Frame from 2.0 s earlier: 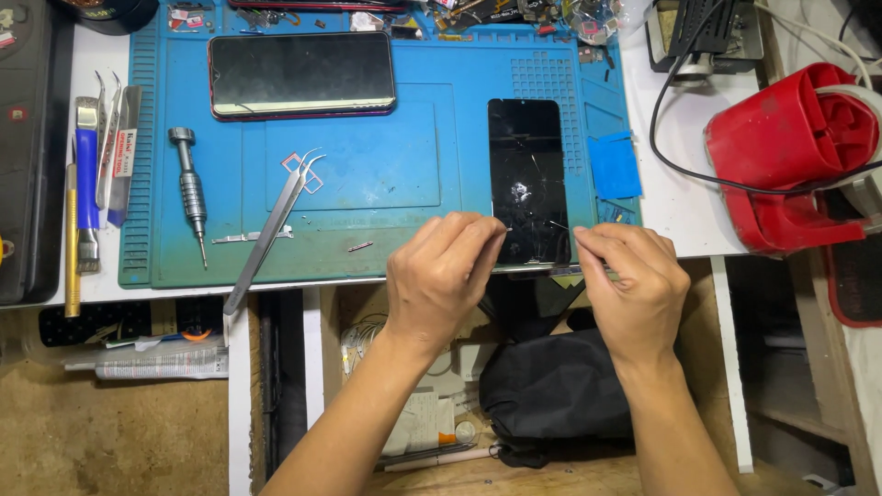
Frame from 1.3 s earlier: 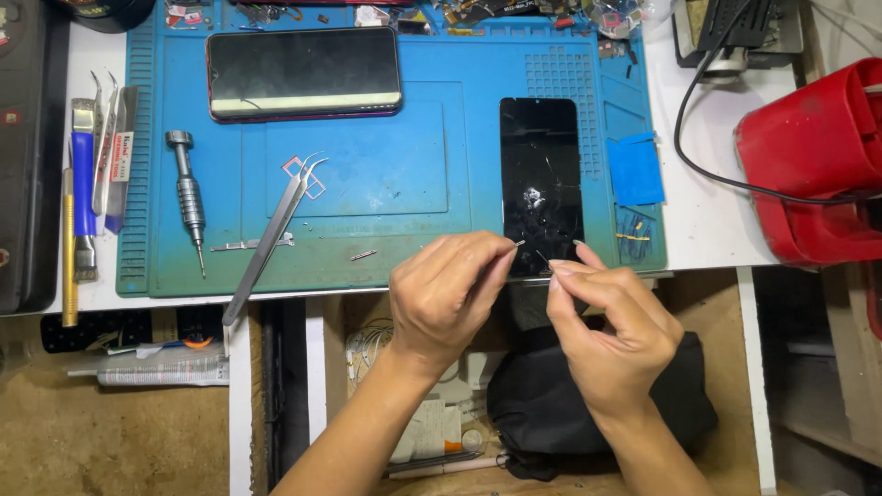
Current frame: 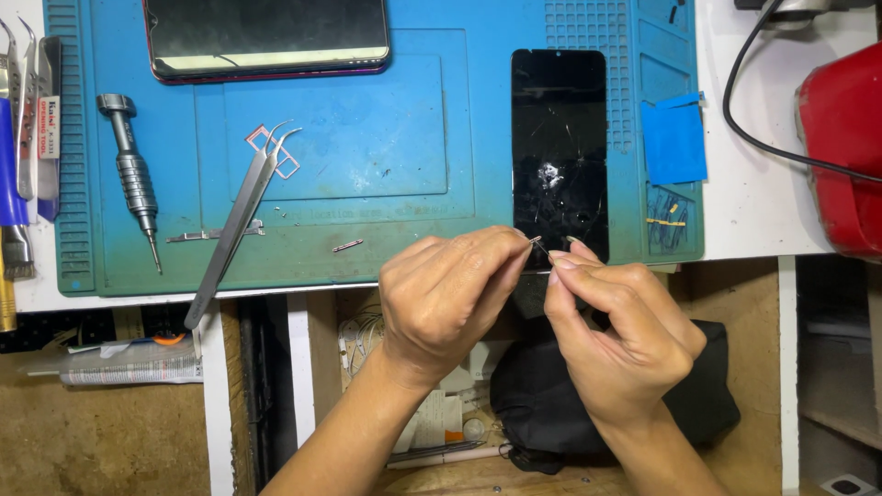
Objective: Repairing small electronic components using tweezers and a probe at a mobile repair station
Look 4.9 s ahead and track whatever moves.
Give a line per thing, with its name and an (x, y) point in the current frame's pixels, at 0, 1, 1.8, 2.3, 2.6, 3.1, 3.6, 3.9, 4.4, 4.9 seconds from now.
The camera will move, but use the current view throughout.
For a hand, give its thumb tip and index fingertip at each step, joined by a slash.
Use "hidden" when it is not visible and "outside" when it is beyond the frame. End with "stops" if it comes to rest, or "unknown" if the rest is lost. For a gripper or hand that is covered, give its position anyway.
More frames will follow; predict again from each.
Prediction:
thin metal needle probe: (543, 248) (543, 248) (597, 239) (608, 224) (607, 227) (595, 225) (553, 258) (548, 258) stops
right hand: (557, 254)/(562, 267) (561, 256)/(564, 266) (612, 251)/(617, 261) (628, 236)/(633, 240) (626, 238)/(628, 243) (614, 237)/(611, 241) (574, 269)/(575, 284) (566, 267)/(566, 283) stops

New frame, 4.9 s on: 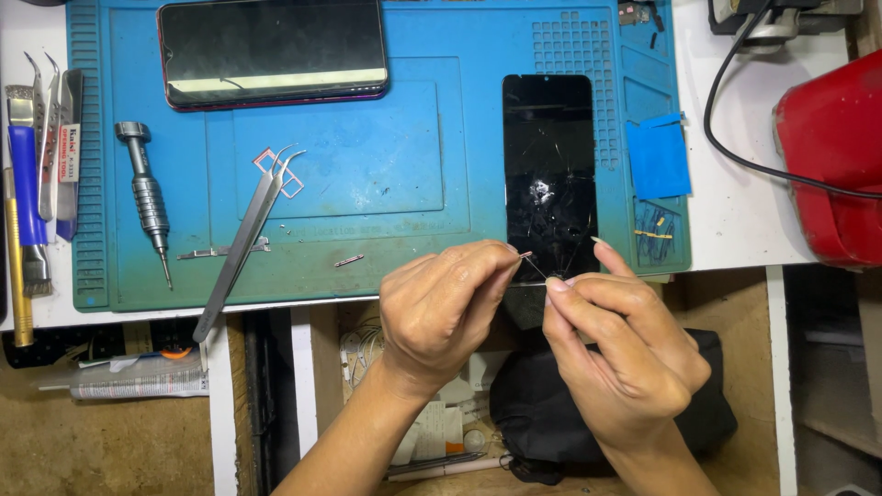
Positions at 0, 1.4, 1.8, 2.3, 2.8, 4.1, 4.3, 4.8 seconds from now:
thin metal needle probe: (536, 269) (580, 260) (595, 235) (585, 237) (587, 247) (538, 266) stops
right hand: (552, 274)/(555, 291) (594, 269)/(603, 283) (613, 249)/(613, 255) (601, 249)/(598, 257) (599, 259)/(602, 272) (556, 273)/(556, 289) stops

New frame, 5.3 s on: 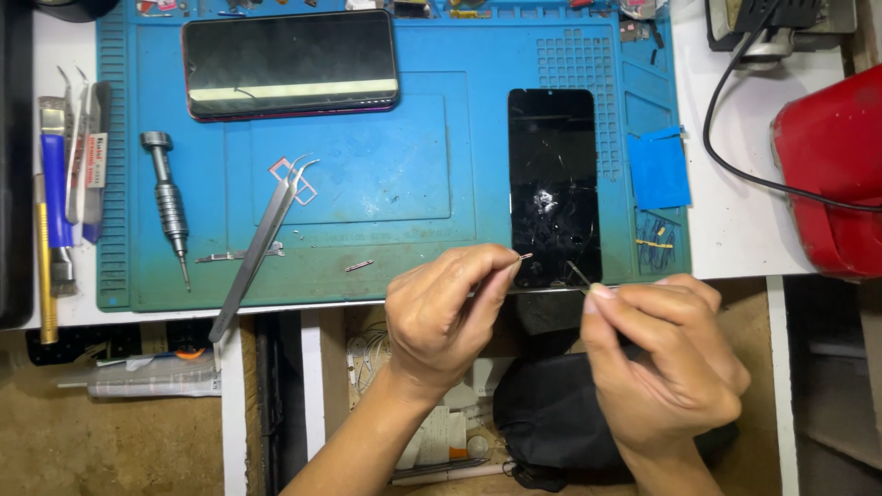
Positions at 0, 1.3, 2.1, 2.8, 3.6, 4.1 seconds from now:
left hand: (511, 260)/(509, 262) outside outside outside outside outside
right hand: (592, 282)/(600, 300) (643, 249)/(649, 243) stops

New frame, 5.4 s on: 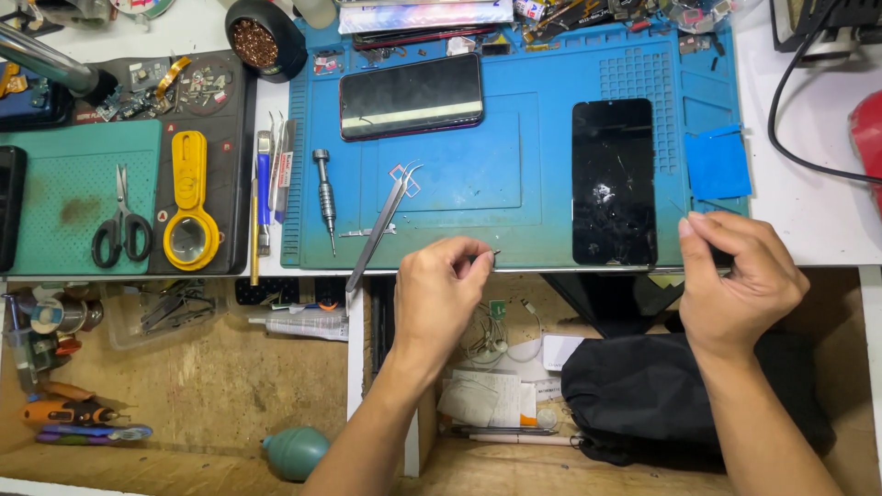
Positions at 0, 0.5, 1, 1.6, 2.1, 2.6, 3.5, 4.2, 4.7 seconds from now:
left hand: (485, 257)/(487, 261) (487, 257)/(487, 261) (489, 269)/(482, 255) (454, 270)/(491, 253) (442, 274)/(493, 256) (447, 272)/(493, 259) (444, 275)/(491, 253) (446, 276)/(486, 250) (542, 347)/(498, 360)
right hand: (688, 214)/(694, 217) (689, 212)/(697, 217) (694, 212)/(701, 217) (696, 213)/(704, 216) (699, 212)/(704, 215) (698, 212)/(705, 214) (703, 211)/(710, 213) stops

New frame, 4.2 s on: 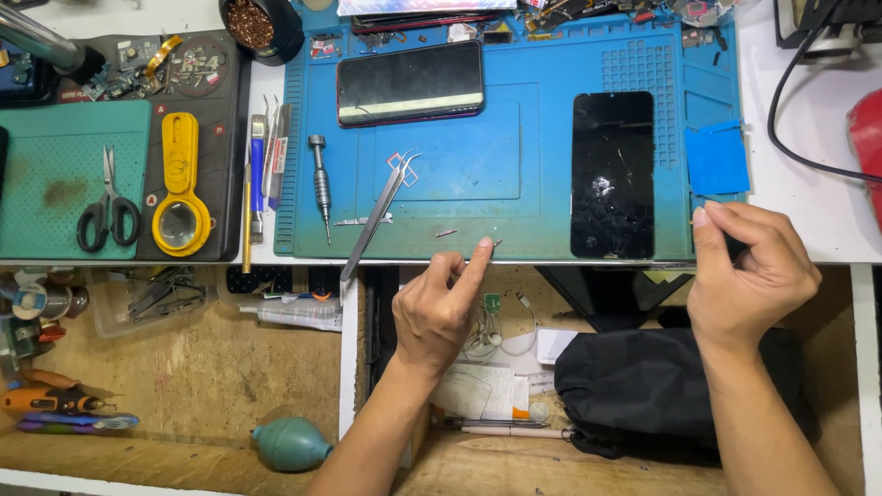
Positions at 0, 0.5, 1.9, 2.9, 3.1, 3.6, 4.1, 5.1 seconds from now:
thin metal needle probe: (695, 200) (693, 199) hidden hidden hidden hidden hidden (536, 306)
left hand: (443, 267)/(485, 242) (539, 340)/(495, 352) (557, 412)/(560, 417) (555, 427)/(568, 432) (559, 420)/(568, 420) (561, 408)/(560, 403) (553, 410)/(577, 416) (527, 338)/(521, 306)
right hand: (703, 205)/(711, 207) (703, 205)/(711, 206) (753, 202)/(746, 202) (766, 218)/(739, 245) (775, 214)/(747, 242) (817, 221)/(761, 254) (799, 228)/(769, 250) (562, 284)/(548, 329)

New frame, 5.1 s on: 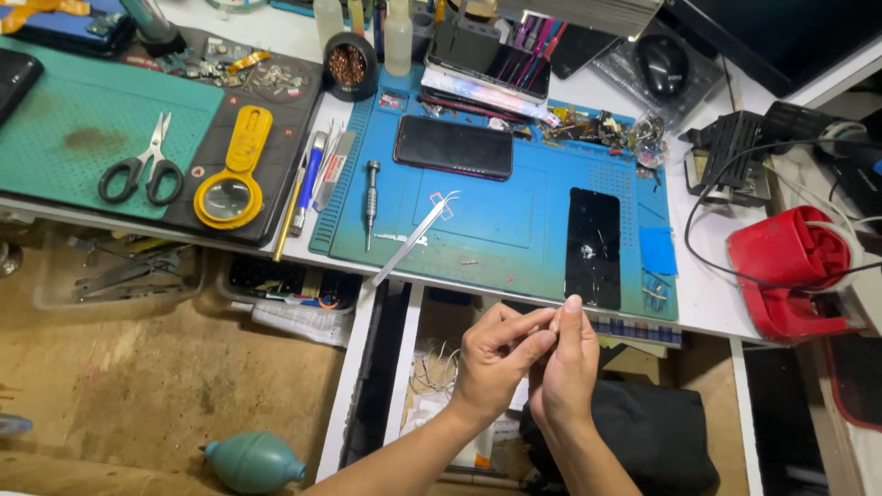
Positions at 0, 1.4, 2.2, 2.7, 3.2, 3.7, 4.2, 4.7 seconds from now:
thin metal needle probe: (558, 311) (524, 301) (530, 309) (534, 308) (544, 303) hidden hidden hidden
left hand: (551, 335)/(550, 308) (519, 304)/(523, 312) (526, 312)/(533, 313) (529, 311)/(533, 314) (527, 311)/(538, 301) (560, 353)/(572, 350) (572, 371)/(579, 364) (465, 268)/(463, 254)
right hand: (578, 298)/(562, 334) (527, 313)/(522, 334) (537, 311)/(527, 341) (540, 309)/(536, 344) (550, 308)/(530, 329) (700, 283)/(703, 272) (680, 282)/(681, 272) (681, 276)/(683, 271)

